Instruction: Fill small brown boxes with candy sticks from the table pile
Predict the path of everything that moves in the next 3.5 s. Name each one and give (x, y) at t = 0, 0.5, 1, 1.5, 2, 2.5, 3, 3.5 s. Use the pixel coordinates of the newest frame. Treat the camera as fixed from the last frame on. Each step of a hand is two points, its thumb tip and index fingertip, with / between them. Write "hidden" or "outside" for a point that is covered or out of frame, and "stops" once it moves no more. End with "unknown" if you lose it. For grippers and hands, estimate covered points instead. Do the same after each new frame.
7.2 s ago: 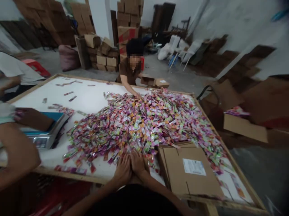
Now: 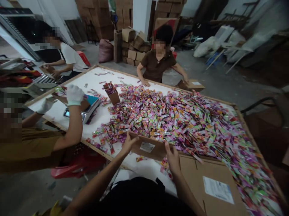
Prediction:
small brown box with white label: (148, 148) (157, 145) (160, 156) (148, 158) (147, 160) (146, 159) (149, 158) (149, 150)
left hand: (138, 137)/(133, 135) (132, 147)/(130, 144) (151, 166)/(158, 151) (135, 163)/(137, 147) (137, 158)/(138, 156) (139, 151)/(138, 144) (139, 166)/(150, 154) (140, 158)/(150, 145)

